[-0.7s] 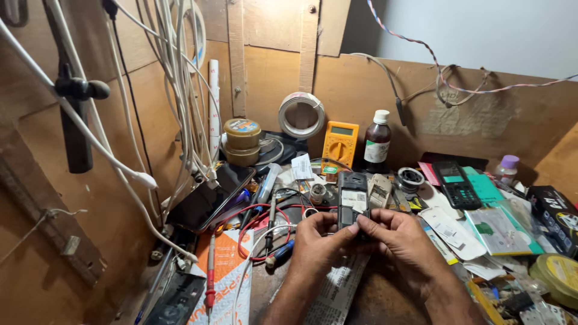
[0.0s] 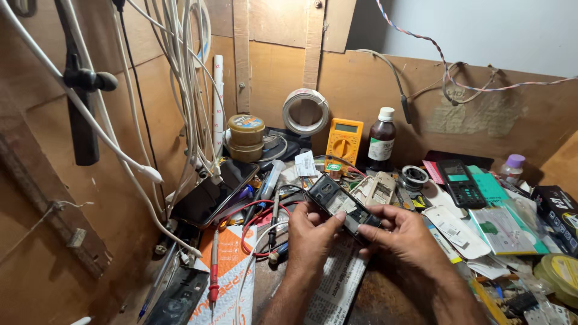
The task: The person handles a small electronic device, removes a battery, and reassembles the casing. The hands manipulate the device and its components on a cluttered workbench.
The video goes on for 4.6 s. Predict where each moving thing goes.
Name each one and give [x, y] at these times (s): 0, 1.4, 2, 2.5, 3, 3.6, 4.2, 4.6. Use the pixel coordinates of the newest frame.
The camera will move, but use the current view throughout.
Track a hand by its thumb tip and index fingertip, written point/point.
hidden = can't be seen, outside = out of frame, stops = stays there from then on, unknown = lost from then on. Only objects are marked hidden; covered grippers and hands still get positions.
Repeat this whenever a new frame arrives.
black mobile phone with open back: [344, 209] [356, 223] [357, 224] [358, 223] [356, 222] stops
left hand: [341, 214]/[330, 201] [345, 220]/[343, 207] [346, 221]/[345, 207] [346, 221]/[344, 207] [345, 221]/[344, 207] [345, 218]/[342, 204] [331, 210]/[329, 200] [342, 215]/[334, 206]
right hand: [364, 228]/[363, 212] [369, 224]/[366, 208] [383, 214]/[372, 210] [367, 211]/[365, 215] [373, 214]/[369, 210] [383, 213]/[372, 209] [375, 219]/[368, 208] [380, 212]/[367, 206]

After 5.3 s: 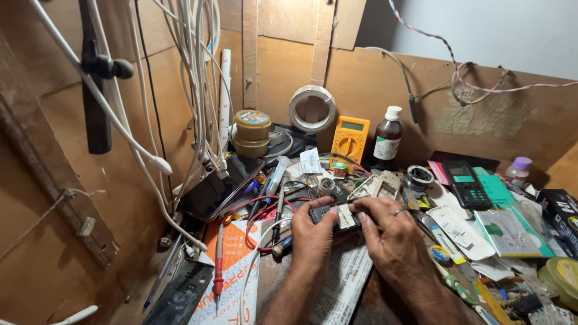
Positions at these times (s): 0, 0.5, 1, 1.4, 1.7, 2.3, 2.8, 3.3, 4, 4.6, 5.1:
black mobile phone with open back: [343, 217] [341, 216] [351, 216] [340, 213] [346, 222] [349, 227] [336, 221] [349, 232] [352, 243] [351, 233] [346, 235]
left hand: [336, 210]/[331, 200] [333, 210]/[329, 199] [334, 204]/[320, 195] [329, 203]/[331, 202] [352, 222]/[344, 202] [353, 213]/[349, 201] [342, 201]/[329, 191] [335, 212]/[331, 204] [350, 224]/[340, 222] [363, 243]/[341, 226] [362, 228]/[329, 206]
right hand: [362, 215]/[358, 205] [360, 219]/[356, 208] [353, 237]/[372, 201] [351, 233]/[364, 216] [393, 200]/[392, 212] [376, 208]/[373, 221] [375, 208]/[376, 221] [369, 211]/[374, 221] [370, 215]/[377, 225] [379, 207]/[382, 215] [380, 211]/[383, 219]

